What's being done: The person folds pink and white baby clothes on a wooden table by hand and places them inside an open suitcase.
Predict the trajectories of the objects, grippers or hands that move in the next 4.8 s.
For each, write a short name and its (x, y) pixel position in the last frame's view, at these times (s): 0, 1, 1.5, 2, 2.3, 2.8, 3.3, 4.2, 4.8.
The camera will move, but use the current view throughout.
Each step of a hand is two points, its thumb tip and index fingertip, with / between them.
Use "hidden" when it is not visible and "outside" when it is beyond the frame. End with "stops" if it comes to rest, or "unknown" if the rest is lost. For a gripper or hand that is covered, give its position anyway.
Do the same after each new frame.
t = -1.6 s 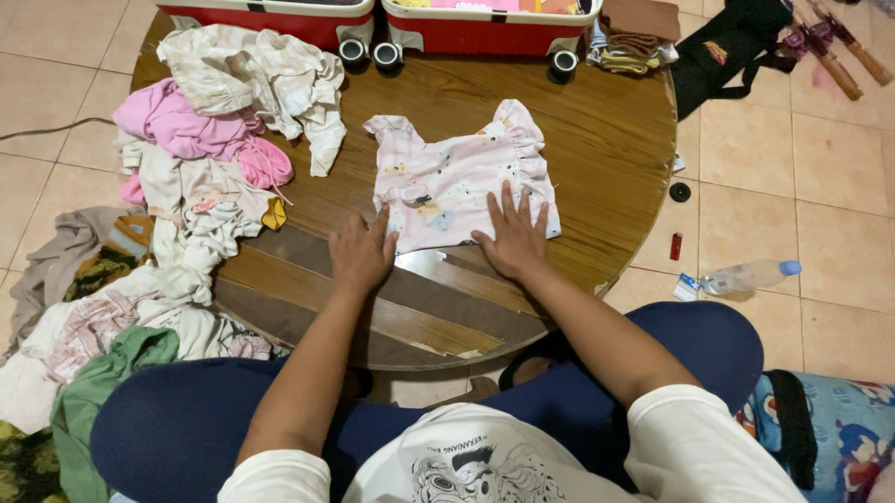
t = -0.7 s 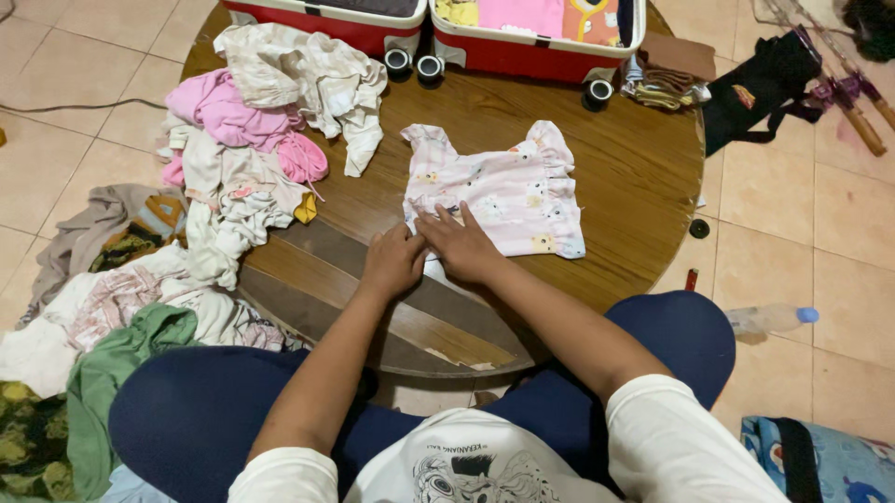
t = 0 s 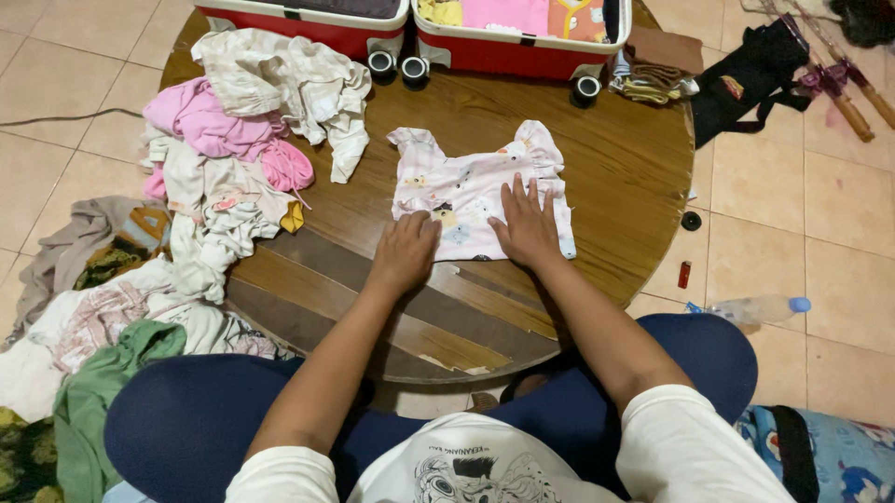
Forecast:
pale pink animal-print baby shirt: (480, 198) (483, 234) (482, 232) (485, 230) (487, 232) (492, 214) (492, 216) (489, 233) (491, 235)
left hand: (435, 241)/(435, 224) (447, 209)/(446, 181) (437, 200)/(419, 181) (415, 166)/(418, 141) (418, 163)/(417, 155) (418, 156)/(414, 149) (421, 151)/(419, 140) (416, 241)/(424, 242) (426, 244)/(423, 240)
right hand: (491, 221)/(508, 184) (491, 223)/(501, 193) (543, 184)/(560, 173) (541, 165)/(552, 170) (549, 158)/(547, 170) (553, 169)/(561, 144) (549, 164)/(534, 130) (543, 231)/(546, 225) (539, 230)/(552, 223)

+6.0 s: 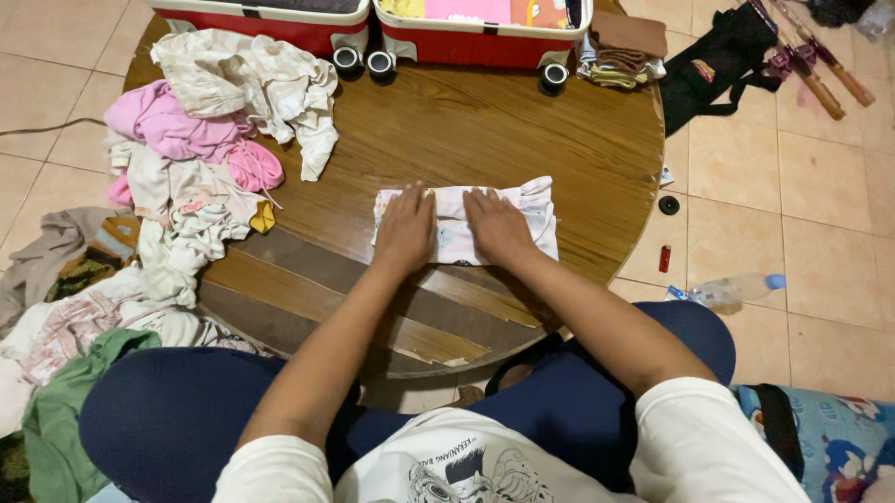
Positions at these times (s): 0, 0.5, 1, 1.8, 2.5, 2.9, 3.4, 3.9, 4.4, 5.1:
pale pink animal-print baby shirt: (463, 225) (468, 223) (443, 217) (433, 200) (430, 192) (429, 190) (435, 195) (450, 246) (456, 235) (457, 232)
left hand: (434, 219)/(430, 192) (459, 242)/(435, 200) (423, 217)/(405, 178) (415, 212)/(413, 196) (423, 261)/(425, 251) (436, 264)/(422, 239) (433, 257)/(431, 241) (413, 278)/(416, 276) (420, 214)/(411, 183) (437, 210)/(429, 182)
right hand: (470, 221)/(469, 192) (470, 229)/(485, 183) (480, 218)/(517, 182) (465, 242)/(474, 237) (467, 278)/(467, 248) (463, 254)/(457, 237) (458, 283)/(446, 219) (472, 282)/(461, 273) (482, 217)/(482, 206) (453, 223)/(466, 219)

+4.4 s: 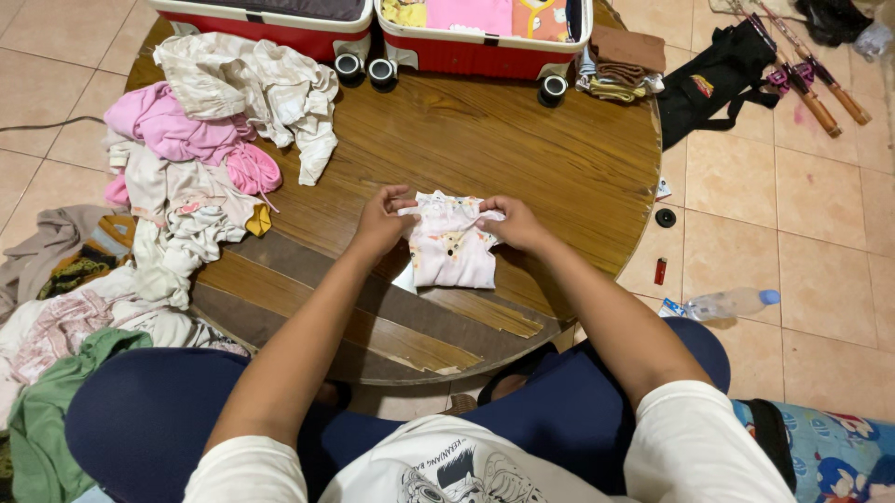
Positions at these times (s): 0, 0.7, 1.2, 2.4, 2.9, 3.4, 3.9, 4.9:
pale pink animal-print baby shirt: (453, 242) (453, 239) (455, 237) (461, 260) (491, 180) (507, 174) (533, 64) (559, 17)
left hand: (418, 220)/(409, 190) (434, 217)/(427, 188) (424, 203)/(409, 185) (451, 253)/(455, 236) (377, 162)/(406, 175) (487, 151)/(489, 156) (510, 64)/(497, 38) (547, 34)/(545, 10)
right hand: (480, 225)/(479, 213) (450, 230)/(462, 226) (436, 283)/(433, 236) (474, 254)/(470, 240) (510, 180)/(505, 173) (530, 164)/(519, 166) (563, 54)/(568, 49) (551, 33)/(568, 6)

